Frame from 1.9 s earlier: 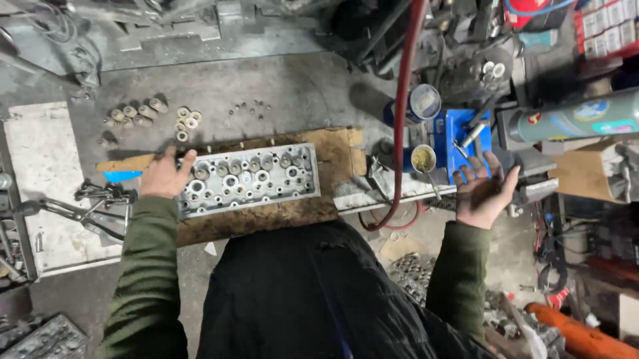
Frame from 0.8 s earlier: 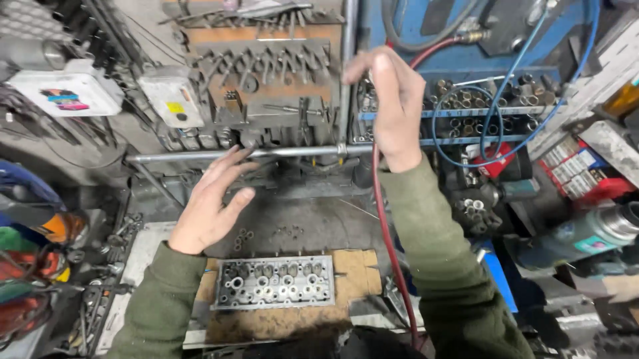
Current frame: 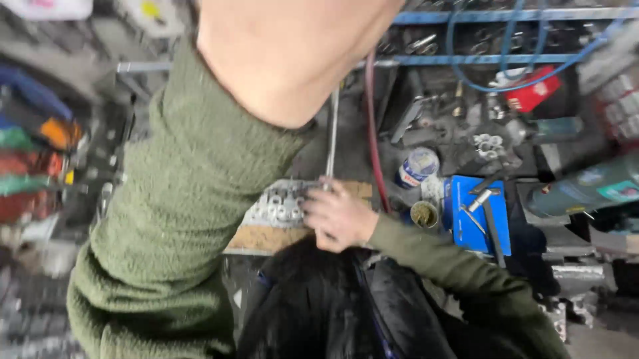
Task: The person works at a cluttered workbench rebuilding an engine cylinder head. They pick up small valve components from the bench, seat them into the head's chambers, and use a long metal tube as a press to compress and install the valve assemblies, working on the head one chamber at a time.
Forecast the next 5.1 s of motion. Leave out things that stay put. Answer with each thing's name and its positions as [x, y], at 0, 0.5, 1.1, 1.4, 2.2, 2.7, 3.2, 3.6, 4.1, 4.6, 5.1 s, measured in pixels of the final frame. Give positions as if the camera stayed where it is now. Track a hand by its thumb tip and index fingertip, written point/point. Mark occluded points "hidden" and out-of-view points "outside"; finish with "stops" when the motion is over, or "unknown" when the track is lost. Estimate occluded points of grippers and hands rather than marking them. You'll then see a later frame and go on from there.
long metal tube press lever: hidden hidden [167, 133] [152, 190] [162, 259] [123, 284] [162, 285] [183, 287] [178, 250] [189, 260] [202, 259]
right hand: [322, 232]/[315, 224] [366, 107]/[368, 72] [274, 132]/[275, 85] [248, 136]/[229, 86] [234, 148]/[214, 98] [234, 158]/[234, 119] [264, 234]/[266, 219] [268, 233]/[264, 219] [343, 206]/[345, 197] [407, 179]/[412, 168] [404, 183]/[417, 176]

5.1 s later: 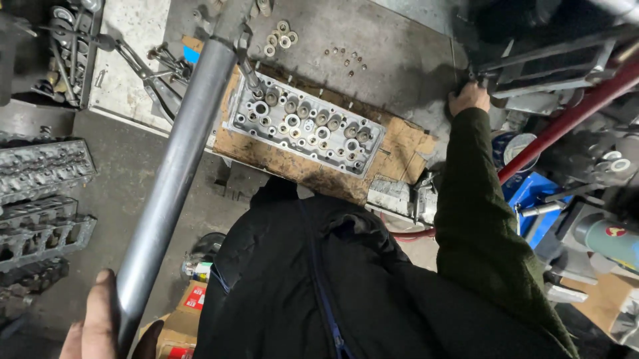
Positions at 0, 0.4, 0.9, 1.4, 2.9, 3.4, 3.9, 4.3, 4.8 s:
long metal tube press lever: [178, 172] [189, 176] [189, 169] [188, 175] [220, 178] [208, 177] [194, 176] [165, 218] [172, 191]
thin metal pick rod: [453, 62] [439, 54] [437, 44] hidden [267, 99] [269, 113] [280, 117] [288, 119] [280, 110]
left hand: [150, 325]/[105, 279] [159, 332]/[115, 275] [156, 329]/[111, 270] [153, 321]/[107, 265] outside/[120, 314] unknown
right hand: [451, 93]/[471, 91] [445, 88]/[464, 85] [430, 64]/[443, 59] outside [270, 101]/[270, 96] [265, 111]/[266, 101] [260, 103]/[259, 97] [269, 103]/[267, 96] [267, 103]/[267, 98]

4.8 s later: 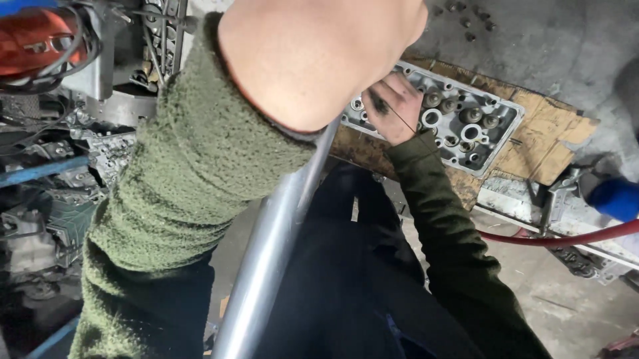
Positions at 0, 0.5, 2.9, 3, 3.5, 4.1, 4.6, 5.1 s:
long metal tube press lever: [275, 234] [264, 228] hidden hidden hidden hidden hidden hidden
dark-handled hammer: outside outside outside outside outside outside [555, 258] [440, 203]
chrome deep socket: outside outside outside outside outside outside [359, 121] [342, 113]
thin metal pick rod: [397, 115] [391, 108] [483, 151] [526, 126] stops
left hand: [378, 36]/[379, 36] [355, 11]/[350, 22] outside outside outside outside [364, 138]/[356, 112] [346, 124]/[341, 96]
right hand: [365, 91]/[367, 86] [363, 93]/[363, 87] [540, 216]/[549, 197] [602, 291]/[596, 260] outside [637, 319]/outside [495, 250]/[485, 247] [416, 216]/[415, 216]

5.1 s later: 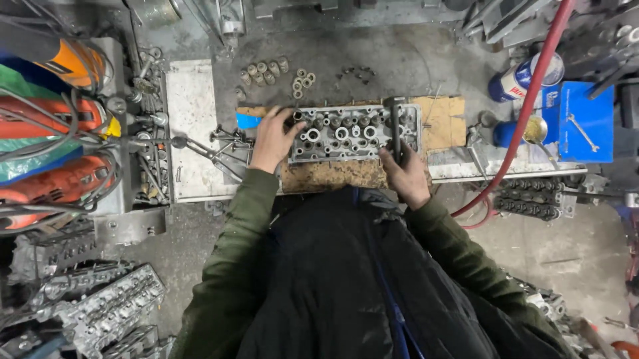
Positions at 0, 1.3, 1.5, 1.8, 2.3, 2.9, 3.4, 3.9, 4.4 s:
dark-handled hammer: [395, 132] [354, 75] [414, 66] [363, 100] [358, 125] [384, 97] [525, 47] [414, 103] [403, 118]
chrome deep socket: [298, 117] [310, 105] [316, 105] [320, 104] [326, 102] [345, 101] [356, 98] [364, 103] [369, 99]
left hand: [304, 122]/[291, 108] [318, 113]/[307, 103] [321, 115]/[311, 104] [326, 116]/[317, 107] [331, 112]/[321, 103] [345, 112]/[338, 100] [356, 109]/[351, 94] [366, 113]/[360, 100] [370, 113]/[363, 94]
right hand: [385, 148]/[386, 152] [355, 106]/[364, 128] [363, 94]/[366, 113] [360, 125]/[380, 146] [361, 139]/[372, 147] [376, 121]/[383, 136] [474, 68]/[471, 76] [412, 133]/[420, 157] [398, 138]/[406, 152]

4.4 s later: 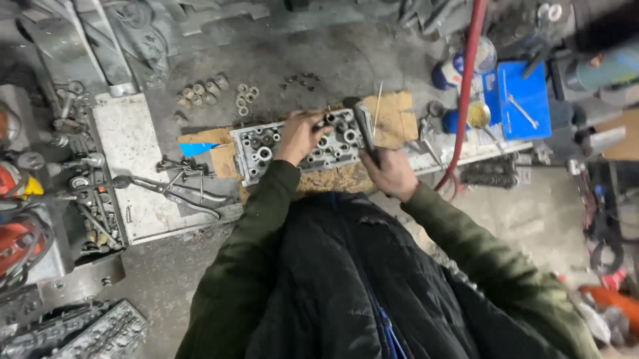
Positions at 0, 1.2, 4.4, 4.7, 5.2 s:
long metal tube press lever: hidden hidden [208, 283] [218, 265] [235, 241]
dark-handled hammer: [366, 135] [372, 122] hidden hidden hidden
left hand: [332, 130]/[323, 113] [345, 117]/[333, 112] outside outside outside
right hand: [365, 153]/[374, 164] [377, 139]/[384, 143] [230, 144]/[214, 127] [232, 157]/[225, 142] [246, 153]/[237, 142]

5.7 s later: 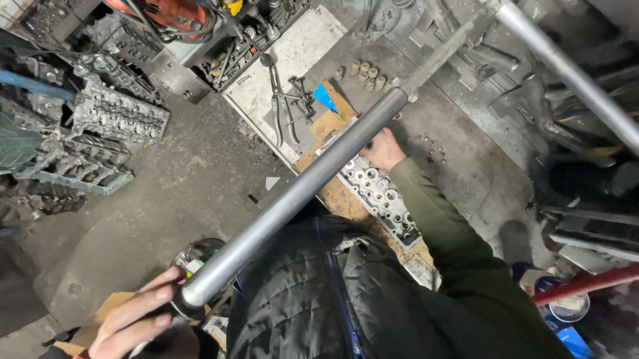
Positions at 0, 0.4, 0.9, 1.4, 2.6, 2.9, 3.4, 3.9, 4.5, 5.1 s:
long metal tube press lever: [298, 194] [300, 183] [310, 157] [334, 123] [296, 135] [299, 138] [305, 136] [304, 140] [306, 172] [308, 201]
thin metal pick rod: hidden hidden [303, 225] [368, 178] [369, 171] [362, 175] [355, 177] [363, 181] hidden hidden
left hand: [141, 335]/[139, 318] [216, 306]/[212, 219] [187, 288]/[231, 203] [256, 198]/[317, 146] [381, 83]/[408, 38] [378, 85]/[413, 30] [386, 81]/[421, 31] [395, 81]/[418, 49] [252, 167]/[300, 149] [248, 305]/[255, 216]
right hand: [360, 148]/[360, 132] [384, 147]/[383, 137] [326, 223]/[316, 227] [368, 170]/[367, 162] [364, 167]/[365, 158] [361, 165]/[363, 157] [353, 165]/[355, 158] [360, 177]/[362, 170] [368, 139]/[388, 125] [360, 140]/[375, 131]

